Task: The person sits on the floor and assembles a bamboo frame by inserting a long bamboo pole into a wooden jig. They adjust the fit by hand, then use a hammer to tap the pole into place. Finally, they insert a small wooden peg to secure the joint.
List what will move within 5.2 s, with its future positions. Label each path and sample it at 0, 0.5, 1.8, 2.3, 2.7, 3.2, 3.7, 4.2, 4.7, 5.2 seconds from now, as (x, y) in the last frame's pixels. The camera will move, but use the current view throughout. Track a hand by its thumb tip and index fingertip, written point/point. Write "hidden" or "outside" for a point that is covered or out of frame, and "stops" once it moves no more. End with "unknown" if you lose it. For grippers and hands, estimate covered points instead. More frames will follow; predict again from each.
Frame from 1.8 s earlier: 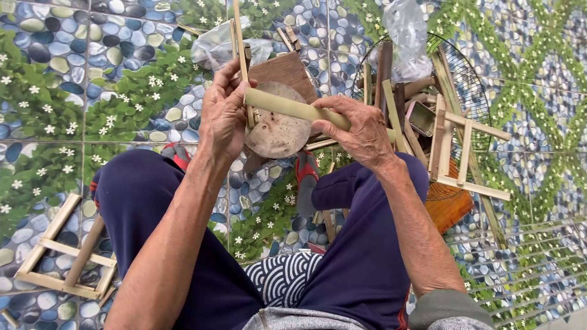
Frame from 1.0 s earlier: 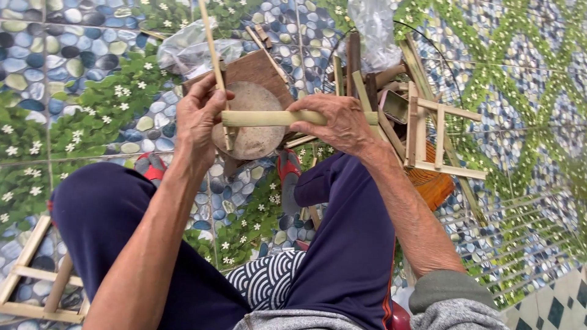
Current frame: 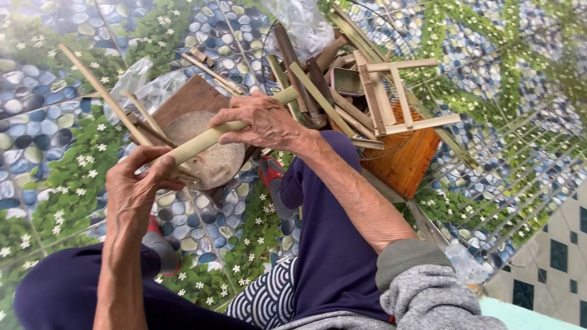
wide green bamboo slat: (231, 127) (229, 124) (211, 133) (216, 119) (204, 124) (201, 119) (196, 117) (193, 114) (199, 117) (197, 109)
ladder-like bamboo frame: (138, 126) (126, 127) (146, 140) (134, 131) (120, 135) (119, 130) (119, 128) (128, 130) (124, 129) (119, 128)
ladder-like bamboo frame: (399, 94) (399, 94) (394, 101) (433, 29) (278, 47) (252, 57) (345, 81) (330, 101) (331, 91) (251, 40)
left hand: (173, 160)/(172, 153) (162, 150)/(175, 151) (159, 172)/(158, 173) (162, 162)/(165, 161) (151, 168)/(154, 167) (147, 167)/(151, 166) (146, 161)/(146, 160) (140, 160)/(142, 161) (150, 162)/(151, 162) (147, 154)/(151, 154)
right hand: (221, 143)/(213, 129) (215, 143)/(211, 127) (365, 121)/(369, 116) (435, 29)/(431, 27) (288, 80)/(288, 66) (269, 97)/(270, 83) (368, 102)/(368, 97) (358, 138)/(359, 130) (361, 101)/(361, 99) (263, 68)/(270, 65)

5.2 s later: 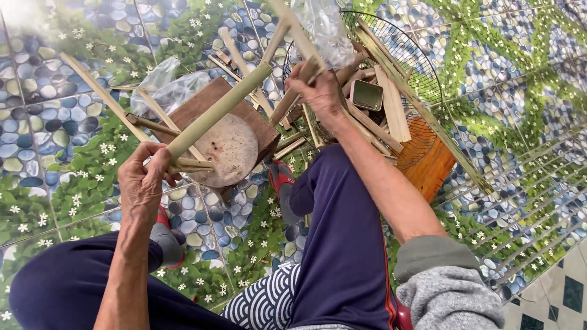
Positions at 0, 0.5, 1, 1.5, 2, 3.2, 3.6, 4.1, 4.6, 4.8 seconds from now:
ladder-like bamboo frame: (142, 123) (143, 123) (141, 122) (133, 121) (128, 118) (122, 117) (130, 113) (125, 111) (126, 112) (120, 111)
ladder-like bamboo frame: (278, 50) (250, 75) (239, 80) (228, 84) (232, 83) (223, 87) (237, 76) stops
left hand: (165, 150)/(169, 150) (163, 149)/(168, 150) (164, 148)/(169, 149) (163, 145)/(168, 147) (164, 143)/(171, 144) (167, 134)/(172, 141) (169, 131)/(172, 142) (162, 130)/(171, 142) (165, 133)/(173, 143) (156, 129)/(167, 142)
right hand: (287, 78)/(293, 75) (266, 108)/(267, 97) (258, 117)/(262, 108) (248, 123)/(250, 102) (249, 111)/(260, 91) (260, 78)/(254, 91) (276, 71)/(265, 85) (280, 122)/(291, 117) (235, 165)/(246, 164) (237, 169)/(247, 169)

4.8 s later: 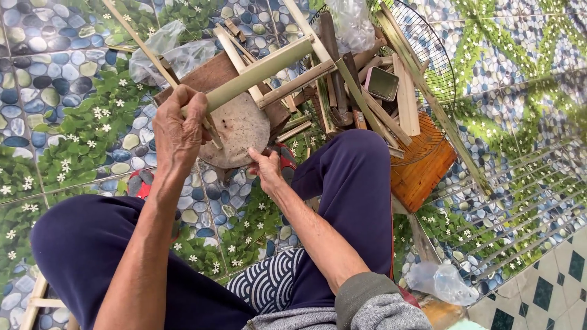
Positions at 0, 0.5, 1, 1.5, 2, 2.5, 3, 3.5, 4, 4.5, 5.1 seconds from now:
wide green bamboo slat: (257, 73) (237, 68) (232, 73) (233, 69) (237, 81) (247, 81) (253, 88) (251, 92) (246, 98) (252, 89) (256, 87)
ladder-like bamboo frame: (167, 72) (148, 75) (154, 83) (153, 75) (157, 78) (161, 85) (165, 85) (161, 87) (154, 93) (160, 86) (174, 87)
ladder-like bamboo frame: (280, 55) (280, 55) (280, 55) (280, 55) (271, 56) (263, 52) (267, 54) (262, 62) (256, 67) (257, 60) (274, 52)
round grey disc block: (232, 129) (257, 180) (229, 209) (237, 208) stops
left hand: (199, 94)/(205, 109) (184, 85)/(191, 97) (186, 90)/(189, 107) (182, 88)/(190, 103) (192, 94)/(198, 110) (189, 102)/(196, 113) (192, 107)/(198, 118) (192, 110)/(198, 123) (190, 115)/(196, 125) (199, 108)/(204, 117) (208, 114)/(204, 117)
right hand: (250, 149)/(259, 150) (283, 194)/(294, 191) (247, 211)/(257, 207) (273, 151)/(274, 148) (272, 90)/(276, 88) (269, 102)/(270, 97) (270, 104)/(273, 96) (269, 94)/(286, 90) (270, 98)/(276, 97) (268, 93)/(277, 97) (276, 87)/(317, 51)

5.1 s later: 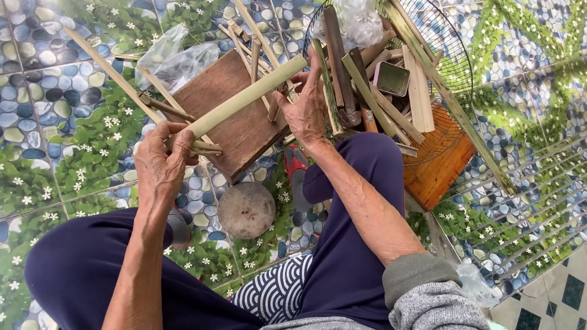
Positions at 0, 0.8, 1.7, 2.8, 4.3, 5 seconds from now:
wide green bamboo slat: (245, 97) (235, 101) (229, 105) (231, 106) stops
ladder-like bamboo frame: (257, 60) (249, 81) (226, 87) (256, 74) (273, 78) (256, 78)
left hand: (193, 132)/(191, 134) (199, 151)/(184, 132) (192, 152)/(173, 127) (188, 152)/(177, 132) (195, 156)/(183, 131) (196, 155)/(185, 130)
right hand: (270, 92)/(311, 49) (281, 78)/(290, 47) (280, 82)/(288, 51) (284, 81)/(293, 53) (293, 79)/(288, 55) (292, 76)/(280, 58)

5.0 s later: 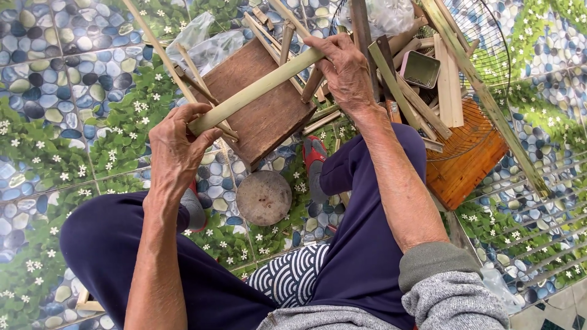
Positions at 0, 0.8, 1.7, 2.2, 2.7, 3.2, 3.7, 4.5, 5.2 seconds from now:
ladder-like bamboo frame: (188, 84) (184, 87) (188, 84) (182, 85) (186, 90) (187, 89) (187, 98) stops
left hand: (219, 135)/(210, 109) (219, 135)/(208, 110) (218, 134)/(209, 108) (217, 135)/(207, 109) (221, 134)/(212, 112) (222, 135)/(213, 112) (229, 145)/(220, 124) stops
right hand: (317, 60)/(306, 41) (309, 73)/(303, 46) (317, 59)/(312, 38) (318, 60)/(312, 35) (320, 57)/(315, 33) (320, 57)/(316, 33) (319, 58)/(317, 30) (318, 58)/(315, 32) (321, 54)/(315, 31)

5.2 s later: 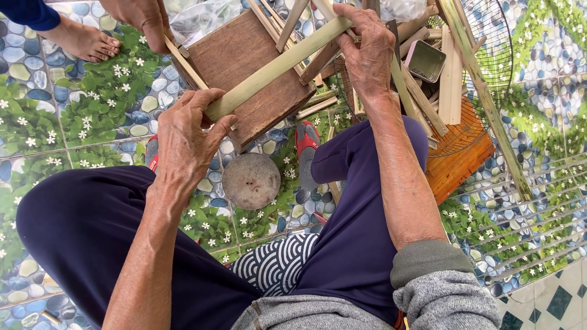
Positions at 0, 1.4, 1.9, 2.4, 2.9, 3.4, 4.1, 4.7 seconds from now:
ladder-like bamboo frame: (186, 66) (197, 68) (192, 66) (190, 66) (190, 68) (193, 68) (197, 60) (196, 57)
ladder-like bamboo frame: (293, 24) (301, 23) (297, 25) (297, 24) (295, 26) (298, 24) (305, 20) (304, 21)
left hand: (232, 123)/(223, 96) (221, 122)/(222, 95) (220, 115)/(221, 93) (219, 113)/(222, 89) (220, 114)/(222, 94) (222, 115)/(222, 93) stops
right hand: (336, 34)/(335, 6) (344, 30)/(348, 6) (344, 25)/(348, 4) (345, 27)/(348, 3) (342, 31)/(345, 7) (344, 31)/(347, 8) (349, 45)/(349, 8) (342, 38)/(344, 7)

